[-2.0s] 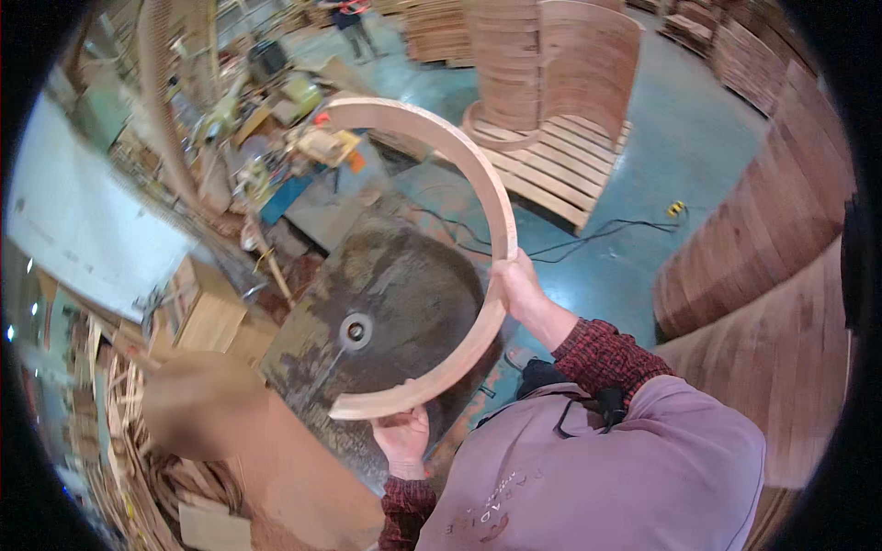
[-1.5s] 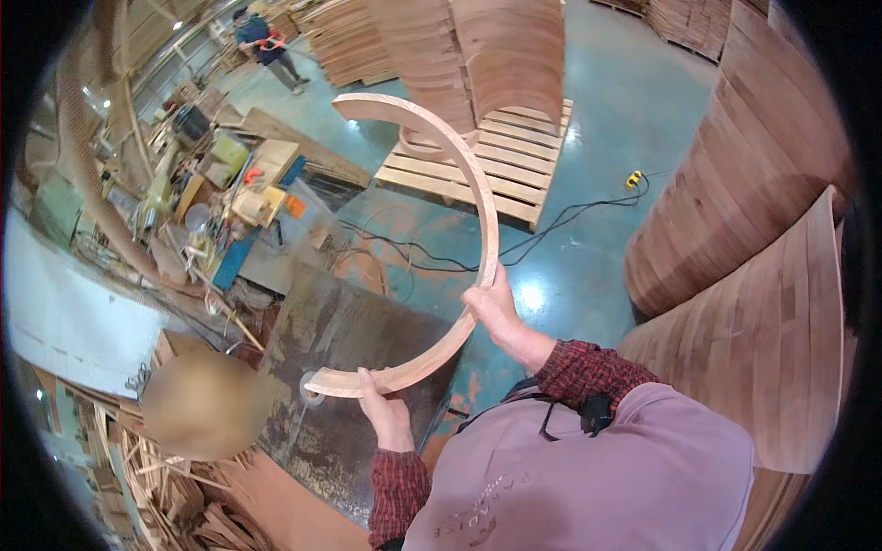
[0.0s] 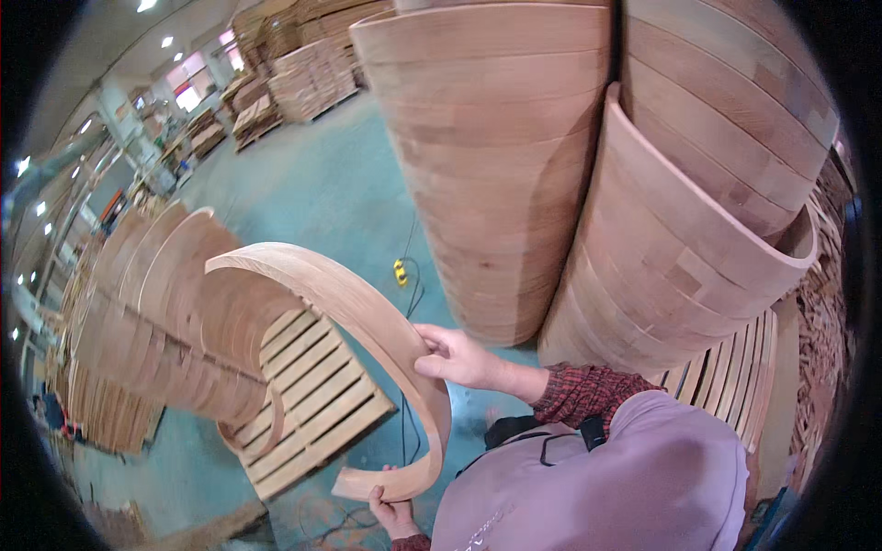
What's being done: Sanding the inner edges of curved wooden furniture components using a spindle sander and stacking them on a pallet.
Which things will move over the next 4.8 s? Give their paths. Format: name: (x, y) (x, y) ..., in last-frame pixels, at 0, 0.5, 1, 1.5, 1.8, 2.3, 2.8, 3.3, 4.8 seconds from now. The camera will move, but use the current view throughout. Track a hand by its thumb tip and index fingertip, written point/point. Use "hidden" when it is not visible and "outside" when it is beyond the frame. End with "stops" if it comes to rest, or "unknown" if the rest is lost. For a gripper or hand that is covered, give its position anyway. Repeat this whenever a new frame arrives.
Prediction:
curved semicircular wooden piece: (404, 351) (571, 248) (626, 335) (730, 236) (736, 225) (718, 209) (707, 204) (712, 206) hidden
left hand: (379, 489)/(382, 470) (296, 334)/(321, 313) (385, 163)/(447, 117) (594, 63)/(615, 67) (589, 75)/(608, 89) (600, 90)/(607, 94) (598, 101)/(605, 98) (602, 104)/(608, 98) (438, 371)/(431, 363)
right hand: (419, 358)/(399, 336) (608, 228)/(611, 127) unknown

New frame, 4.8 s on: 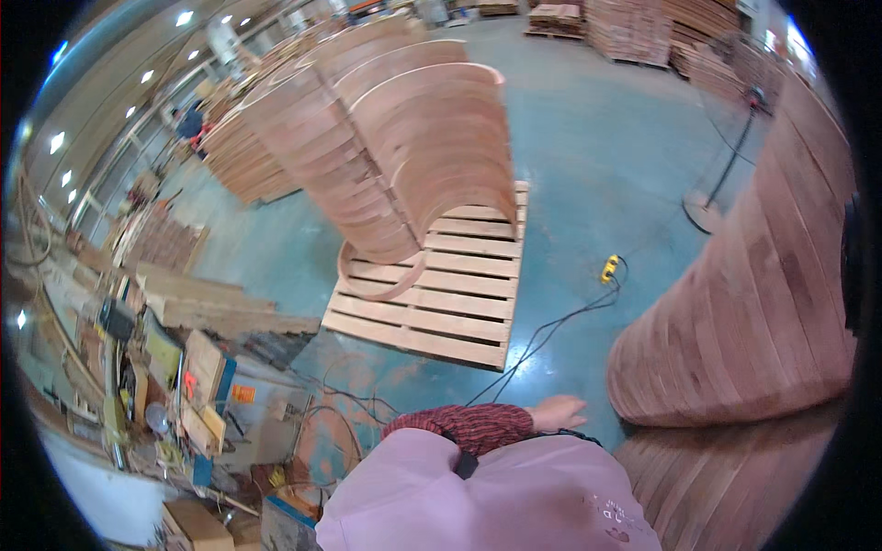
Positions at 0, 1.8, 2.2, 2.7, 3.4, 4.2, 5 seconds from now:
curved semicircular wooden piece: (425, 77) (418, 68) (413, 87) (335, 300) outside outside outside
left hand: (582, 422)/(583, 406) (471, 388)/(472, 401) (426, 394)/(431, 400) (299, 394)/(279, 395) outside outside outside
right hand: (632, 481)/(625, 487) (506, 87)/(511, 96) (542, 130)/(541, 136) (516, 288)/(507, 291) (439, 400)/(451, 421) (347, 536)/(332, 522) (401, 524)/(389, 501)

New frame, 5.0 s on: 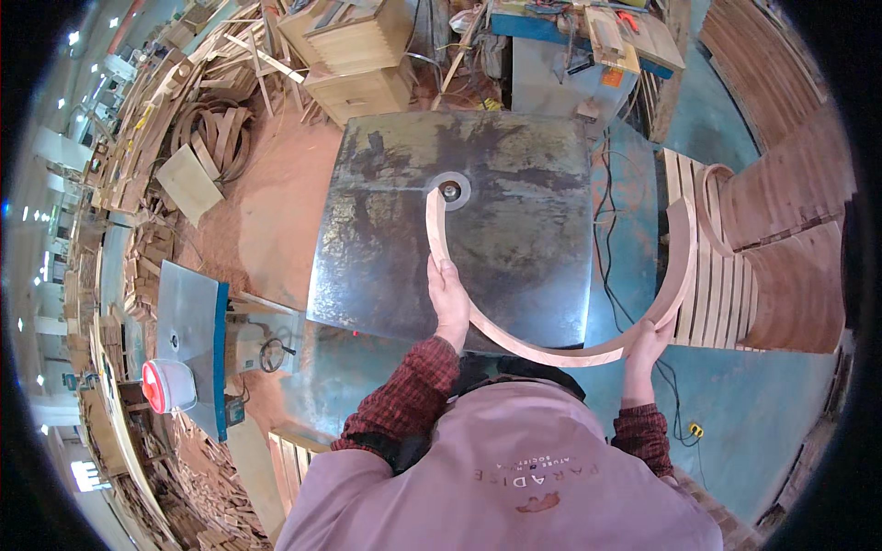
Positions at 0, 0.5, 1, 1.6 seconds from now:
curved semicircular wooden piece: (568, 358) (560, 349) (557, 334) (553, 309)
left hand: (446, 262)/(437, 252) (445, 242)/(436, 232) (447, 225)/(436, 215) (446, 196)/(440, 185)
right hand: (649, 320)/(669, 301) (643, 320)/(663, 302) (642, 308)/(659, 293) (637, 290)/(659, 275)

